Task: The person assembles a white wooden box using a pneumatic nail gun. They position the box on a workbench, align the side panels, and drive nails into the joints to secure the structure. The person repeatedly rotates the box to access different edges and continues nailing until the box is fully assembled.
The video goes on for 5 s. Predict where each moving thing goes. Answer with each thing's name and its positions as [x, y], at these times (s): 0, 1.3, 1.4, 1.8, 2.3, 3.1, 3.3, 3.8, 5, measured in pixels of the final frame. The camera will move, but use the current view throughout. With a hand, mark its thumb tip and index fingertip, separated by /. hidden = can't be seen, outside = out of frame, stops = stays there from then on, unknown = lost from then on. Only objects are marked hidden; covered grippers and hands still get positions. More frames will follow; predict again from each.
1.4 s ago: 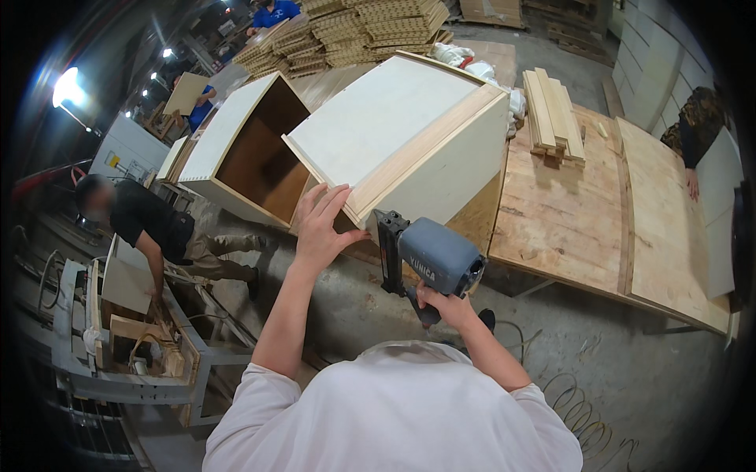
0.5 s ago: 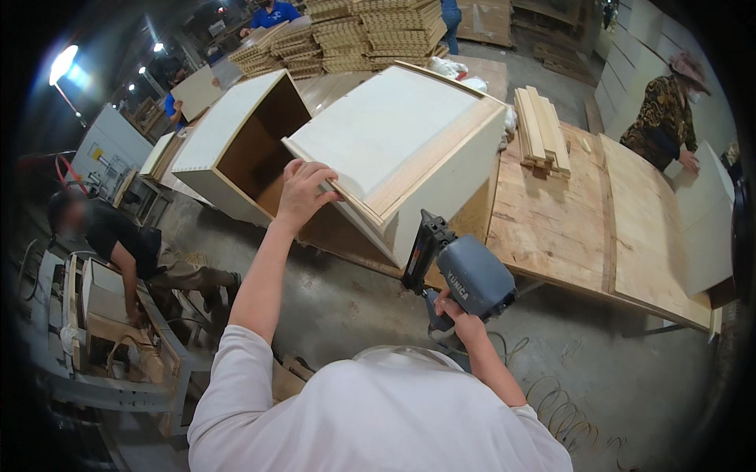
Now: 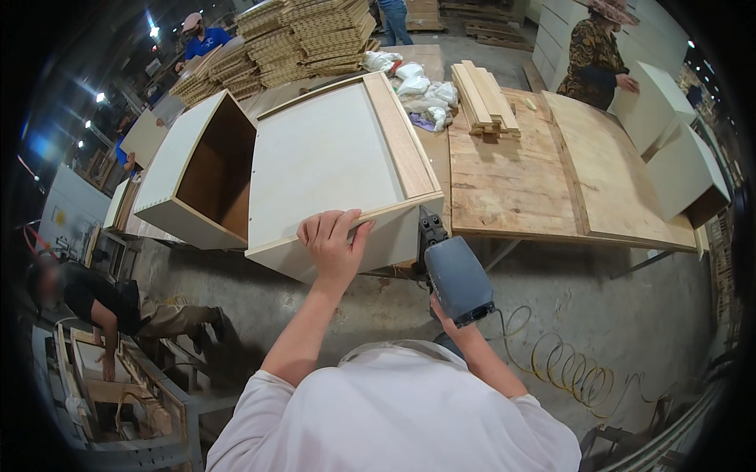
white box with wooden trim strips: [340, 177] [305, 169] [313, 163] [313, 163] [310, 207] [602, 131] [649, 176] [647, 165] [624, 137]
gray pneumatic nail gun: [454, 276] [513, 198] [511, 191] [498, 178] [509, 183] stops
left hand: [369, 224]/[358, 215] [256, 221]/[232, 217] [268, 223]/[236, 224] [286, 244]/[245, 242] [282, 320]/[246, 298] [506, 139]/[486, 96] [595, 143]/[586, 112] [582, 148]/[584, 138] [309, 378]/[310, 374]
right hand: [427, 300]/[428, 280] [509, 218]/[519, 184] [510, 211]/[520, 178] [494, 199]/[493, 172] [408, 195]/[382, 215] [599, 229]/[585, 218] [632, 258]/[617, 255] [650, 222]/[645, 230] [193, 223]/[201, 220]

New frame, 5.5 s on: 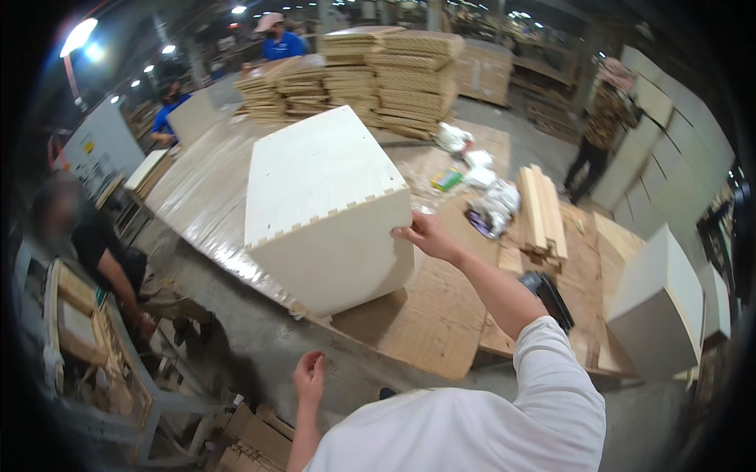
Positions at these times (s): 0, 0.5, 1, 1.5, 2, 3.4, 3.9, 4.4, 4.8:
white box with dovetail joints: [328, 212] [389, 235] [425, 242] [429, 244] [432, 245] [425, 269] [395, 297] [411, 250] [397, 263]
gray pneumatic nail gun: [547, 299] [536, 300] [545, 292] [607, 215] [595, 215] [556, 250] [517, 273] [546, 324] [541, 336]
left hand: [319, 358]/[320, 355] [350, 337]/[348, 331] [410, 345]/[402, 338] [418, 344]/[405, 341] [423, 345]/[406, 350] [416, 350]/[403, 352] [378, 368]/[368, 372] [278, 193]/[279, 192] [254, 239]/[262, 229]
right hand: [394, 231]/[394, 224] [537, 306]/[550, 287] [545, 305]/[550, 283] [627, 219]/[610, 204] [613, 214]/[596, 206] [592, 278]/[559, 254] [554, 317]/[524, 290] [562, 374]/[558, 336] [562, 378]/[556, 343]

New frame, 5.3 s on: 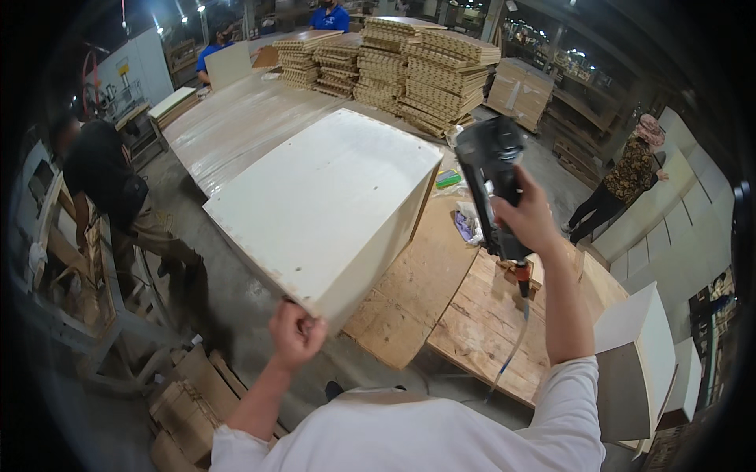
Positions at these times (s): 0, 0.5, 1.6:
white box with dovetail joints: [331, 215] [402, 220] [368, 225]
gray pneumatic nail gun: [494, 183] [578, 239] [524, 256]
left hand: [320, 318]/[309, 316] [474, 321]/[473, 309] [340, 322]/[331, 313]
right hand: [494, 201]/[499, 174] [596, 244]/[582, 226] [539, 272]/[527, 247]

